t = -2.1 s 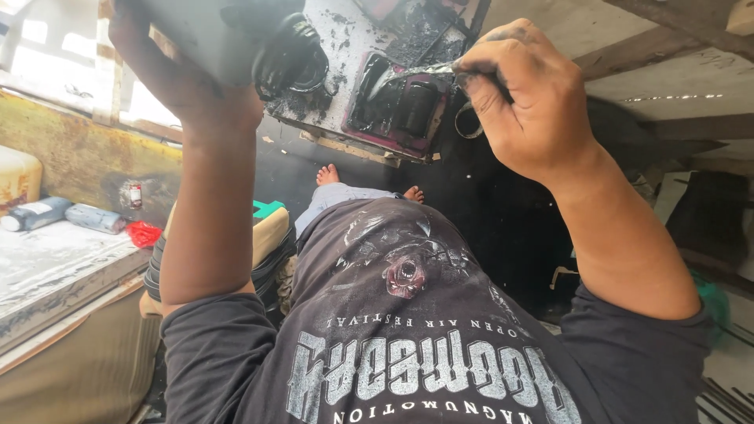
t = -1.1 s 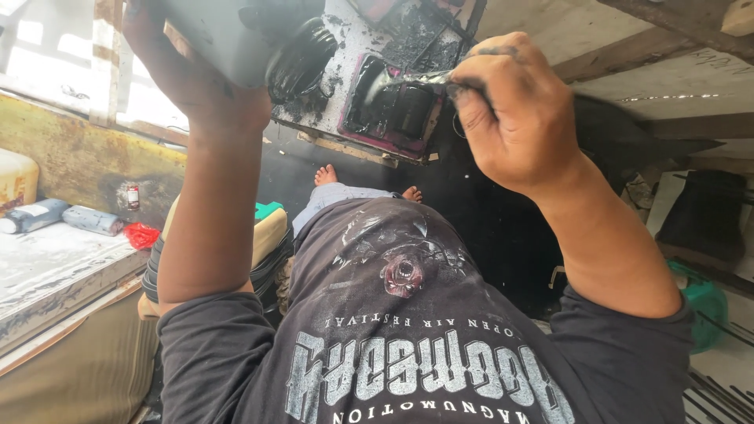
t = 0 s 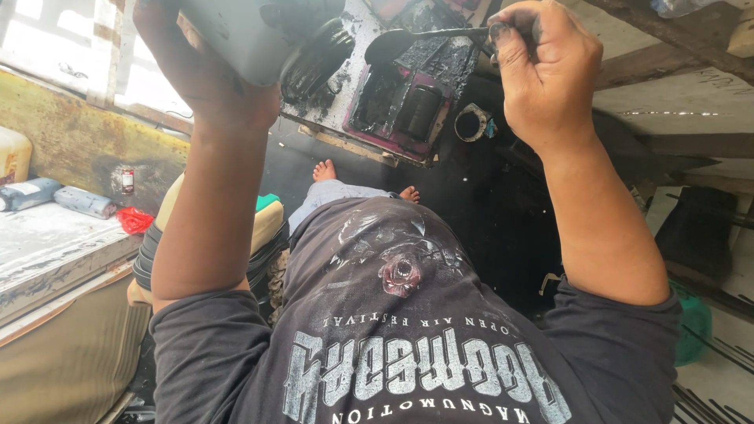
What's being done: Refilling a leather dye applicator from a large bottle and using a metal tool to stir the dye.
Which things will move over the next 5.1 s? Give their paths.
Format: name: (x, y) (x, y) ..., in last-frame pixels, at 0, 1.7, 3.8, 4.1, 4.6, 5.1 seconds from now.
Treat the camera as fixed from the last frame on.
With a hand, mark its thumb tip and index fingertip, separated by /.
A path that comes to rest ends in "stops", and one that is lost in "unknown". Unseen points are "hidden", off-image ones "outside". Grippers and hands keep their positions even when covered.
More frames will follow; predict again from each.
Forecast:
large grey bottle of black dye: (259, 35) (267, 38) (299, 28) (321, 35) (324, 35) (314, 16)
dye-coated metal spoon: (418, 38) (409, 48) (453, 58) (448, 105) (441, 92) (427, 75)
right hand: (501, 25)/(500, 23) (489, 18)/(482, 19) (580, 109)/(586, 93) (482, 139)/(476, 137) (474, 112)/(468, 96) (461, 81)/(455, 72)

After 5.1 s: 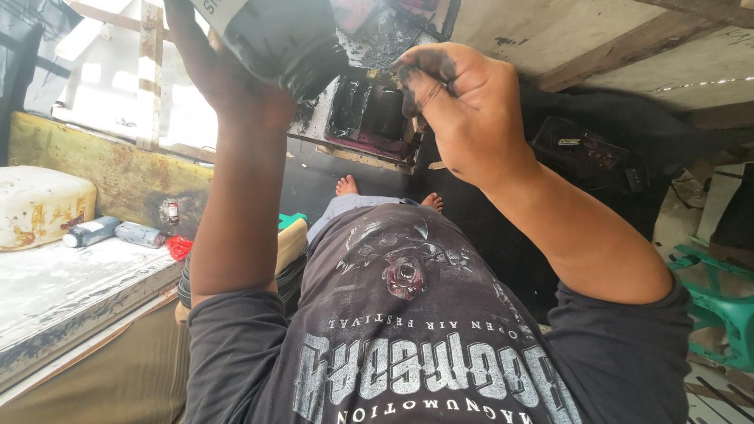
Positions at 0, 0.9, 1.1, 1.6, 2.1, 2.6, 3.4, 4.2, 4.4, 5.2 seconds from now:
large grey bottle of black dye: (271, 38) (202, 30) (205, 37) (212, 49) (209, 45) (175, 23) hidden hidden hidden (84, 103)
dye-coated metal spoon: (375, 74) (377, 57) (386, 61) (378, 76) (385, 63) (434, 47) (503, 158) (486, 142) hidden hidden
left hand: outside outside (122, 3)/outside (131, 15)/outside (124, 20)/outside (103, 26)/(205, 14) (406, 14)/(432, 2) (403, 2)/outside outside (32, 135)/(99, 66)
right hand: (407, 74)/(401, 67) (469, 51)/(468, 49) (469, 47)/(468, 41) (432, 68)/(430, 65) (456, 48)/(456, 41) (523, 50)/(523, 48) (500, 171)/(501, 170) (470, 160)/(470, 160) (478, 173)/(481, 173) (336, 139)/(318, 78)

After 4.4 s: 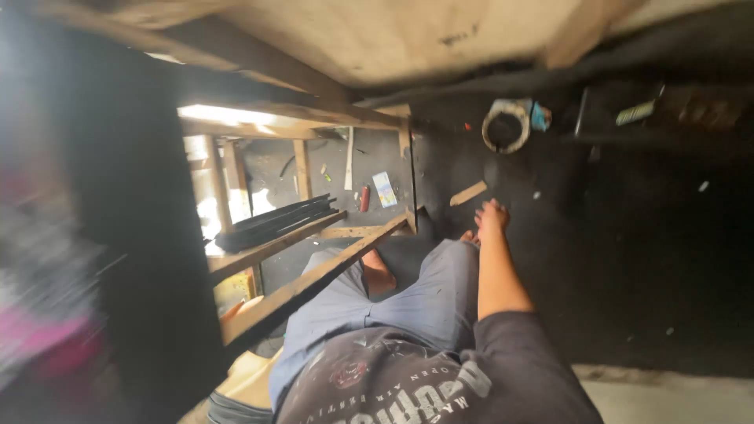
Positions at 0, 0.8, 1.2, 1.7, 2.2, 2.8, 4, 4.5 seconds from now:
left hand: outside/(54, 48) outside outside outside outside outside outside outside
right hand: (484, 200)/(491, 197) outside outside outside unknown

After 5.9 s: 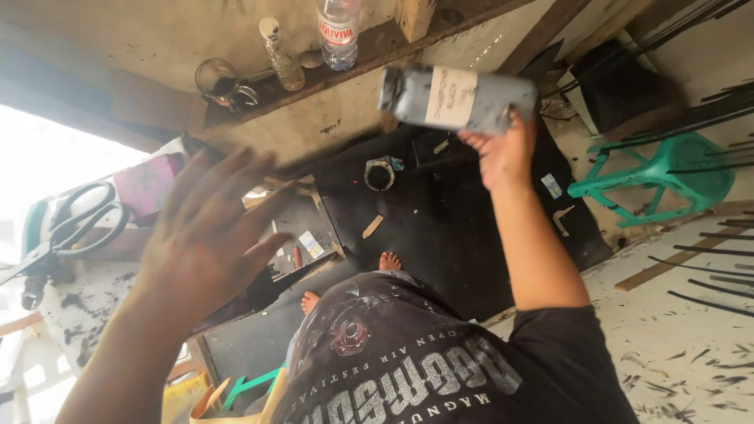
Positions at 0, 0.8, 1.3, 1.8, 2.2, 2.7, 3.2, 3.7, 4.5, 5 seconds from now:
large grey bottle of black dye: (459, 100) (390, 21) (390, 24) (395, 22) (394, 21) (386, 19) stops
small clear bottle with white cap: (282, 55) (282, 55) (282, 55) (282, 55) (282, 55) (291, 58) (291, 72) (176, 274) (107, 315) (113, 317)
left hand: (287, 233)/(284, 195) (158, 363)/(111, 353) (157, 370)/(117, 360) (164, 377)/(124, 368) (156, 383)/(118, 376) (149, 405)/(113, 407) (136, 410)/(106, 407) (117, 391)/(93, 385) (128, 395)/(106, 386) (130, 393)/(110, 384)
right hand: (506, 109)/(498, 96) (382, 17)/outside (386, 10)/outside (387, 19)/outside (386, 25)/outside (287, 72)/(299, 30) (295, 80)/(298, 46) (231, 250)/(180, 238) (130, 270)/(121, 287) (132, 274)/(123, 289)

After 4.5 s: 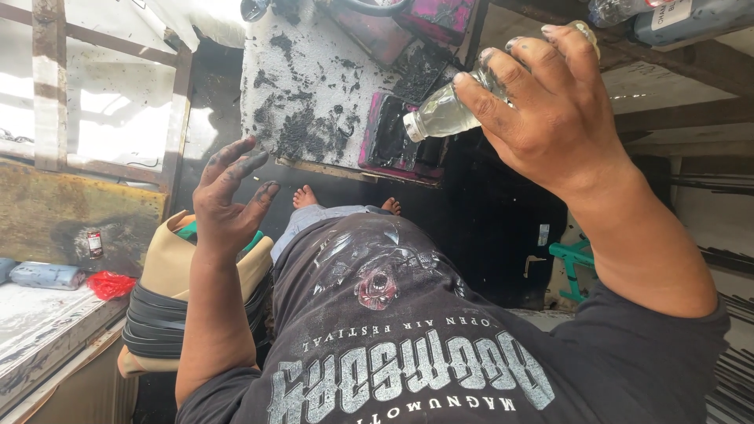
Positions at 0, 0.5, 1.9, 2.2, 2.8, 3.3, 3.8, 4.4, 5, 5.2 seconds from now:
small clear bottle with white cap: (465, 104) (461, 109) (465, 110) (505, 125) outside outside stops
left hand: (274, 181)/(263, 158) (272, 180)/(262, 158) (257, 165)/(252, 150) (256, 167)/(245, 148) (266, 169)/(254, 151) (265, 163)/(255, 147) (258, 160)/(250, 147) (265, 162)/(253, 147) (271, 163)/(261, 148) (276, 164)/(265, 150)
right hand: (479, 72)/(465, 83) (472, 78)/(461, 86) (485, 109)/(479, 81) (481, 149)/(504, 103) outside (556, 17)/outside (470, 106)/(479, 72) (478, 60)/(474, 52) (447, 67)/(451, 94) (446, 71)/(444, 81)

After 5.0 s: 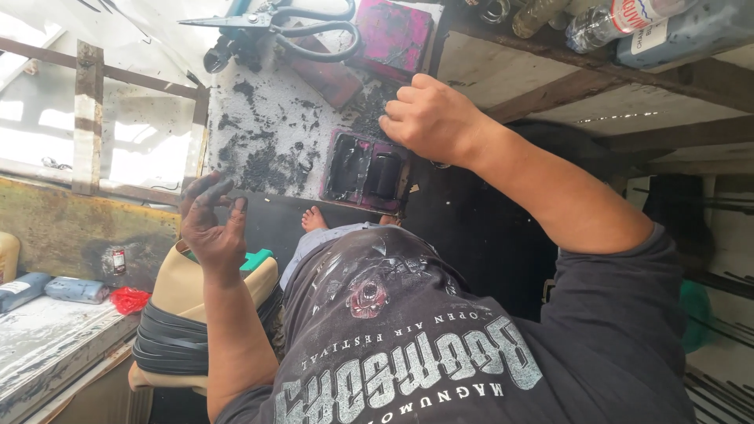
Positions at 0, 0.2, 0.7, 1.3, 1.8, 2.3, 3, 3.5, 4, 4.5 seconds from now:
thin metal stirring tool: (379, 127) (385, 127) (411, 102) (357, 158) (346, 176) (351, 154) (352, 147) (351, 157) stops
left hand: (238, 197)/(228, 184) (243, 198)/(231, 185) (242, 197)/(231, 185) (235, 204)/(224, 191) (236, 227)/(228, 216) (257, 264)/(253, 259) (259, 280)/(256, 278) (258, 276)/(256, 275) stops
right hand: (403, 105)/(410, 129) (403, 108)/(400, 118) (417, 82)/(417, 59) (375, 157)/(370, 154) (350, 160)/(369, 168) (353, 154)/(369, 160) (356, 144)/(369, 150) (354, 150)/(375, 156) (348, 150)/(370, 155) (356, 149)/(375, 159)

